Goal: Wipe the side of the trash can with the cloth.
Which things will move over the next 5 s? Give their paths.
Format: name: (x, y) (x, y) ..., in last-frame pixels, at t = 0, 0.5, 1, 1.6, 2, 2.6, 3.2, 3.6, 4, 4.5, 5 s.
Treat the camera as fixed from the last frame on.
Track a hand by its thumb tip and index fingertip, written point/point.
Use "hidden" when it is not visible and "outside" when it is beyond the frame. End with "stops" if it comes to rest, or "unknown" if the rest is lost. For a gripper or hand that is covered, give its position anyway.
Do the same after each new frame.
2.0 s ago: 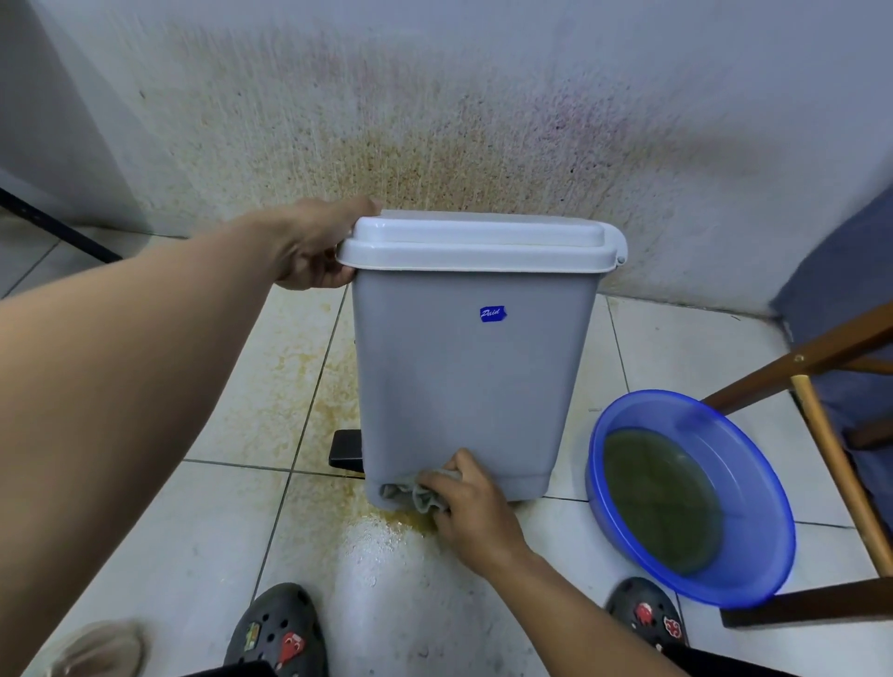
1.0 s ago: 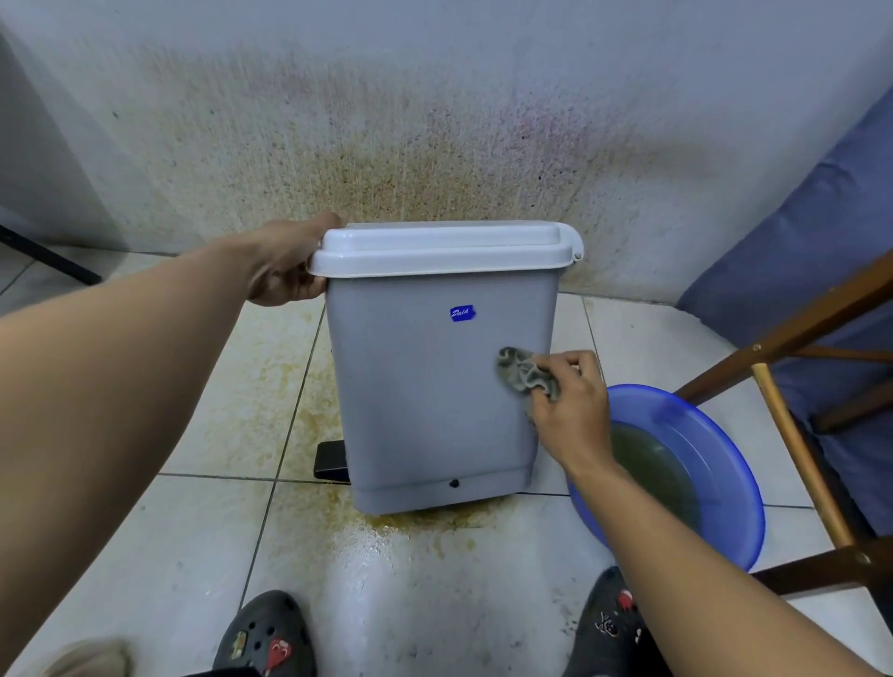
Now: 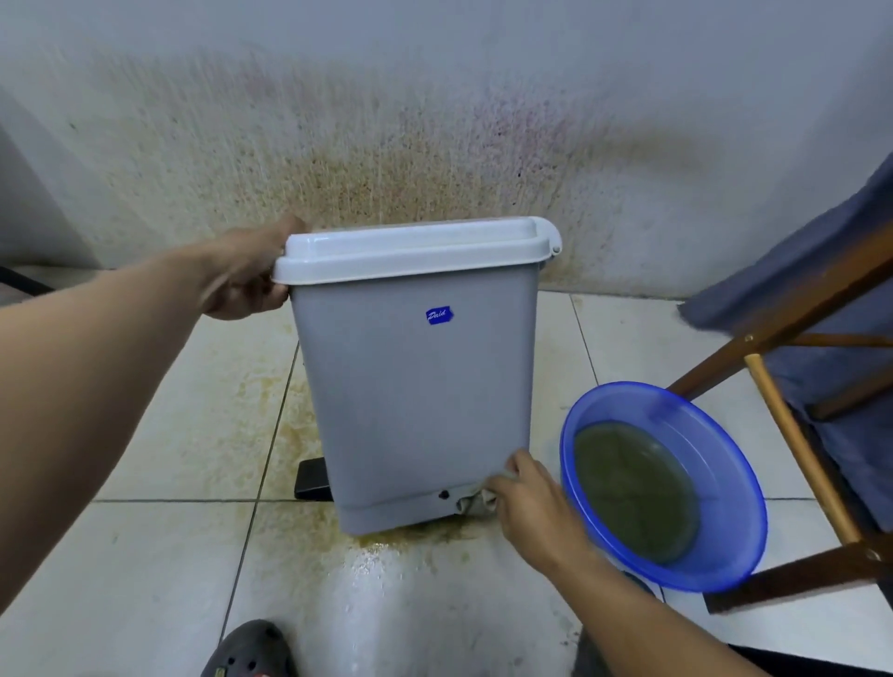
gray pedal trash can: (419, 370) (425, 361) (426, 357) (428, 356) (425, 359) (420, 363) (419, 369) (417, 371) (423, 377) (443, 384) (436, 398)
gray-green cloth: (480, 498) (514, 327) (405, 490) (311, 343) (368, 489) (487, 470) (411, 310) (374, 466) (497, 474) (504, 416) (529, 447)
left hand: (312, 236)/(305, 251) (317, 246)/(303, 246) (307, 244)/(282, 245) (304, 232)/(280, 243) unknown
right hand: (507, 497)/(487, 485) (544, 339)/(525, 316) (423, 510)/(415, 493) (340, 359)/(326, 328) (366, 521)/(353, 512) (522, 492)/(487, 472) (422, 337)/(407, 300) (394, 474)/(381, 467) (503, 464)/(510, 443) (514, 380)/(515, 368) (531, 376)/(500, 380)

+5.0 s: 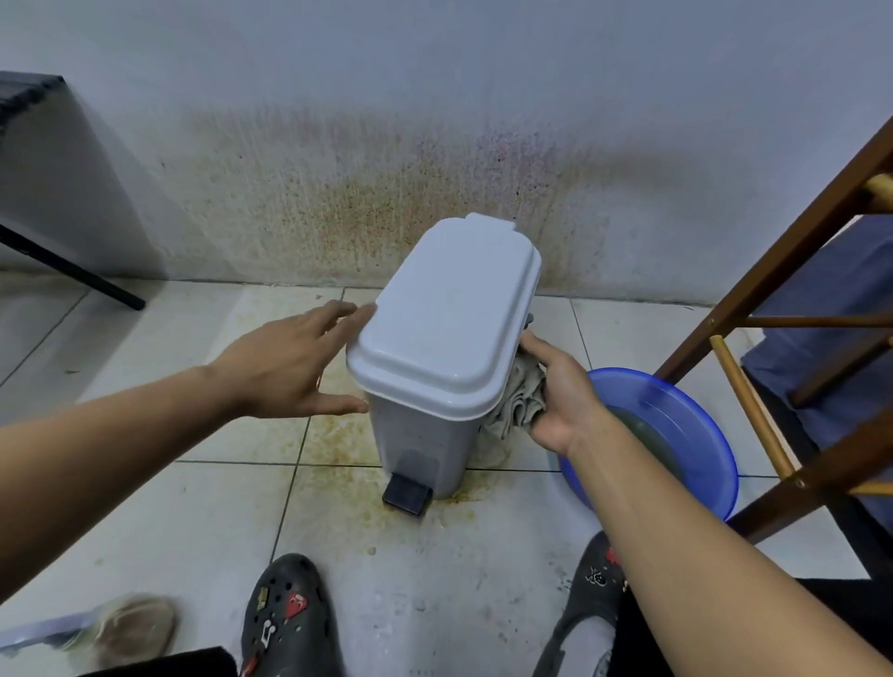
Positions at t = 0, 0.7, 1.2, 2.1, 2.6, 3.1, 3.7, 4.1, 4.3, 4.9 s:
gray pedal trash can: (444, 356) (452, 342) (437, 321) (435, 314) (437, 311) (435, 312) (434, 311) (435, 303) (436, 304) (438, 295)
gray-green cloth: (516, 394) (534, 378) (495, 295) (446, 271) (395, 297) (395, 334) (403, 265) (404, 397) (427, 406) (482, 399)
left hand: (365, 403)/(374, 301) (389, 313)/(422, 251) (396, 235)/(416, 184) (397, 221)/(419, 172) (396, 221)/(421, 163) (379, 222)/(414, 166) (377, 213)/(410, 164) (375, 211)/(408, 168) (375, 208)/(409, 166) (375, 203)/(411, 159)
right hand: (516, 336)/(494, 344) (537, 369)/(533, 343) (518, 310)/(496, 271) (470, 291)/(451, 260) (422, 313)/(399, 294) (418, 350)/(393, 324) (428, 292)/(409, 256) (435, 399)/(412, 394) (454, 404)/(436, 408) (488, 417)/(474, 377)

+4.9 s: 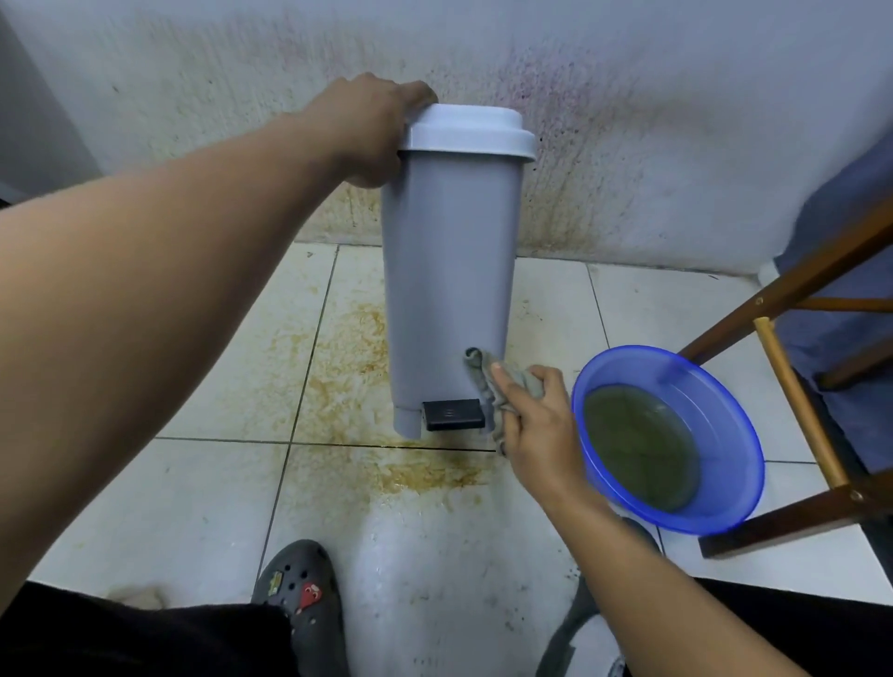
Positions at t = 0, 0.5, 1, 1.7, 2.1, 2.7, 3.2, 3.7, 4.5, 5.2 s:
gray-green cloth: (500, 388) (480, 481) (375, 435) (390, 453) (384, 433) (475, 397) (422, 432) (447, 406) (498, 432) (442, 418)
left hand: (377, 148)/(424, 89) (380, 152)/(422, 97) (377, 148)/(415, 100) (375, 147)/(421, 99) (374, 144)/(420, 94) (373, 152)/(426, 102) (372, 155)/(421, 104) stops
right hand: (506, 407)/(491, 364) (482, 484)/(467, 470) (385, 436)/(379, 395) (410, 509)/(392, 479) (411, 475)/(393, 458) (498, 420)/(494, 372) (455, 418)/(423, 419) (476, 431)/(452, 409) (523, 413)/(503, 400) (451, 480)/(444, 482)

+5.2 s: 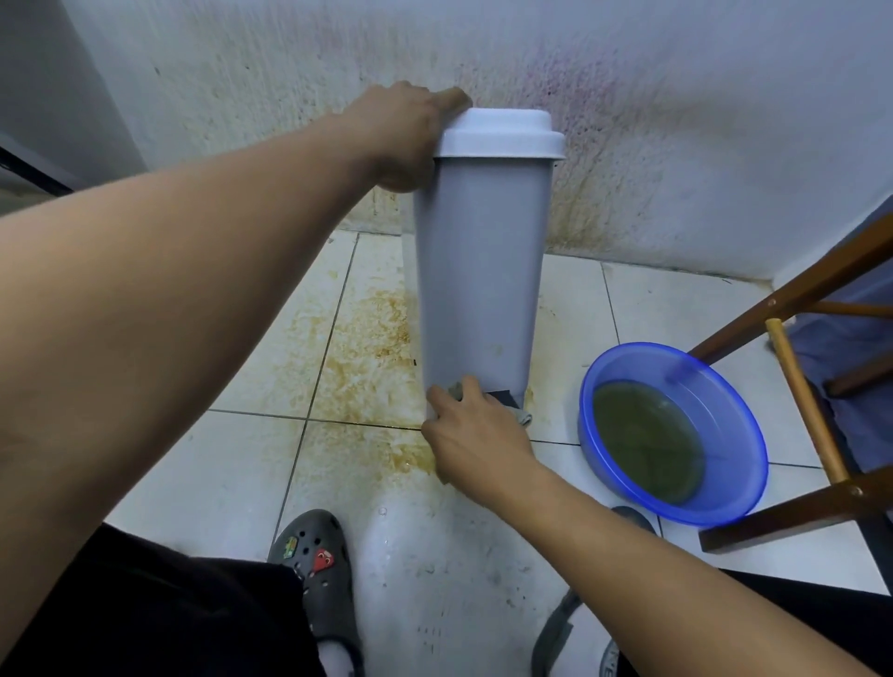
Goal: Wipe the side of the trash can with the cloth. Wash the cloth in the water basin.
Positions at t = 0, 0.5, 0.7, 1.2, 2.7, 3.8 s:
gray pedal trash can: (479, 262) (477, 274) (477, 274) (482, 284) (479, 308) (447, 293)
gray-green cloth: (458, 396) (498, 386) (498, 199) (483, 364) (615, 339) (643, 463)
left hand: (414, 146)/(454, 99) (416, 157)/(458, 103) (424, 159)/(461, 102) (430, 170)/(466, 107) (533, 302)/(463, 221) (621, 452)/(618, 454)
right hand: (464, 455)/(458, 457) (533, 381)/(506, 358) (532, 232)/(523, 190) (496, 393)/(485, 376) (634, 338)/(625, 324) (643, 433)/(638, 435)

